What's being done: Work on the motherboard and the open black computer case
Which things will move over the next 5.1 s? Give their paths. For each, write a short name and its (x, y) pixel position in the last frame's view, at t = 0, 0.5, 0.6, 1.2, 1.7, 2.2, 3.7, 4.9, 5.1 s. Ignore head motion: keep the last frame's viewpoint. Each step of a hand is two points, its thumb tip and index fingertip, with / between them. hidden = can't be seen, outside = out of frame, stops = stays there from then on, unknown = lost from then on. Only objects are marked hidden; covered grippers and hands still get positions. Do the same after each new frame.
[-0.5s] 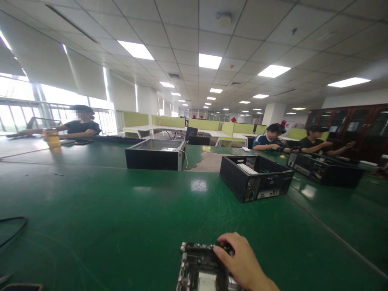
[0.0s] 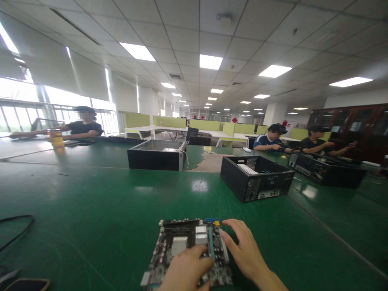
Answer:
motherboard: (188, 253) (107, 214) (102, 214) stops
open black computer case with teal fan: (257, 176) (257, 176) (257, 176) (258, 177) (257, 181) (263, 217) (223, 254) stops
left hand: (208, 281)/(214, 267) (130, 212)/(133, 203) (129, 213)/(130, 200) (170, 241)/(169, 226) (169, 240)/(169, 226) (242, 199)/(246, 199) (213, 248)/(213, 241) (211, 259)/(206, 248) (209, 260)/(205, 246)
right hand: (224, 232)/(222, 225) (230, 222)/(234, 210) (233, 211)/(240, 198) (242, 177)/(252, 172) (245, 181)/(251, 178) (234, 220)/(246, 219) (234, 239)/(227, 230) (232, 236)/(227, 226) (232, 235)/(227, 225)

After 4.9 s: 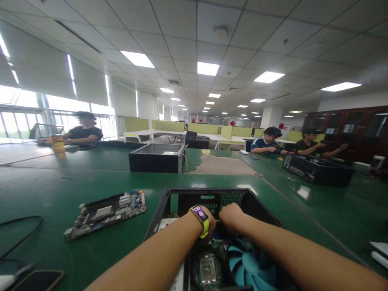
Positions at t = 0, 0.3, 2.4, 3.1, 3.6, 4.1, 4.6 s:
motherboard: (110, 213) (110, 213) (112, 214) (155, 236) (201, 260) (204, 261) (205, 259)
open black computer case with teal fan: (219, 247) (219, 247) (250, 198) (262, 180) stops
left hand: (209, 251)/(204, 242) (207, 252)/(203, 240) (113, 228)/(108, 222) unknown
right hand: (228, 231)/(223, 222) (228, 230)/(223, 221) (216, 230)/(207, 220) (232, 208)/(234, 197) (211, 253)/(212, 228) stops

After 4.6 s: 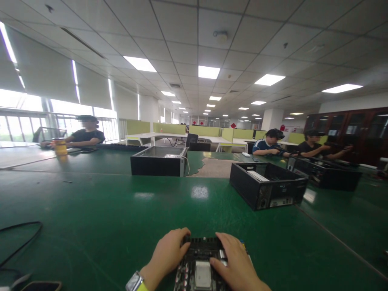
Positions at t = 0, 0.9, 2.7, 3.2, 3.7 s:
motherboard: (210, 269) (211, 271) (110, 221) (79, 223) hidden
left hand: (186, 245)/(190, 239) (184, 244)/(188, 243) (132, 227)/(138, 227) (93, 231)/(105, 230) unknown
right hand: (215, 262)/(216, 235) (215, 262)/(216, 236) (236, 223)/(232, 217) (248, 198)/(254, 189) (251, 187)/(254, 180)

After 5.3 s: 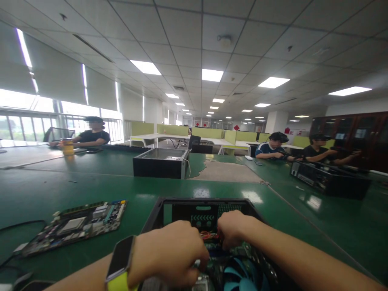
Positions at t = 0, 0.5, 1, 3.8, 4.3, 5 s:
motherboard: (78, 225) (78, 225) (78, 225) (157, 229) (179, 246) (218, 276)
open black computer case with teal fan: (212, 255) (212, 255) (212, 255) (268, 194) stops
left hand: (194, 273)/(197, 279) (198, 276)/(196, 261) (195, 278)/(194, 260) (163, 255)/(162, 241) unknown
right hand: (227, 250)/(224, 239) (223, 254)/(217, 243) (223, 253)/(216, 243) (253, 212)/(246, 201) (231, 227)/(230, 218) (226, 251)/(224, 238)

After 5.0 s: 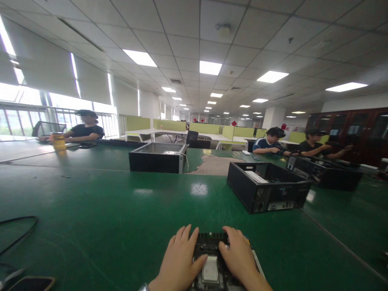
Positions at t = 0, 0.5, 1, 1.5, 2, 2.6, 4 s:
left hand: (203, 256)/(198, 229) (202, 263)/(197, 233) (201, 267)/(198, 235) (201, 275)/(199, 237) stops
right hand: (225, 242)/(223, 229) (224, 240)/(220, 232) (223, 239)/(220, 233) (224, 238)/(222, 231) (223, 239)/(219, 234) (222, 239)/(219, 234) (222, 240)/(219, 237)

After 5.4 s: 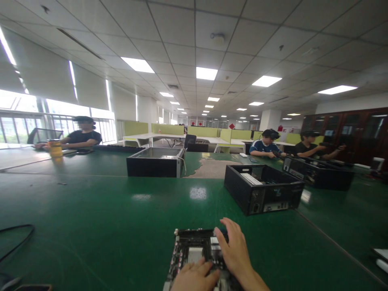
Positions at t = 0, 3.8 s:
motherboard: (203, 260) (97, 224)
left hand: (209, 288)/(217, 271) (208, 264)/(207, 254)
right hand: (220, 230)/(221, 222) (228, 252)/(221, 242)

